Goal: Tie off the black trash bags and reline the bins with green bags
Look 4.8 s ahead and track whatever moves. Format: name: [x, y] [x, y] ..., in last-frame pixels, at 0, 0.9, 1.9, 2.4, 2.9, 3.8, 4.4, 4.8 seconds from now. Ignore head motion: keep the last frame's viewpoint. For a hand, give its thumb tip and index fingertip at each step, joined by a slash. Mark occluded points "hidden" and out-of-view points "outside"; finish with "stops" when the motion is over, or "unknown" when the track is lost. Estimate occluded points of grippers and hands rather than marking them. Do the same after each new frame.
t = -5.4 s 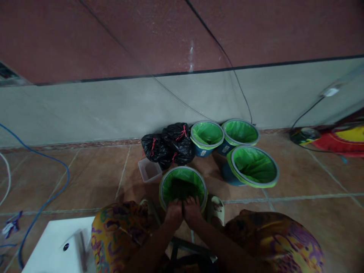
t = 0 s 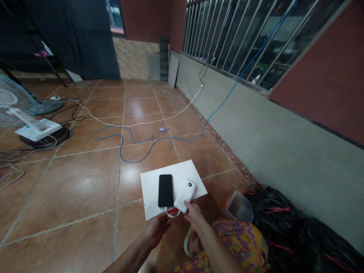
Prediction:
black smartphone: [166, 190] [168, 187] [215, 206] outside outside outside outside outside
white power bank: [185, 195] [186, 195] [271, 262] outside outside stops
left hand: [169, 213]/[172, 212] [171, 205]/[168, 205] [218, 245]/[217, 233] outside outside outside outside outside
right hand: [183, 201]/[183, 204] [184, 198]/[184, 201] [247, 260]/[239, 249] outside unknown

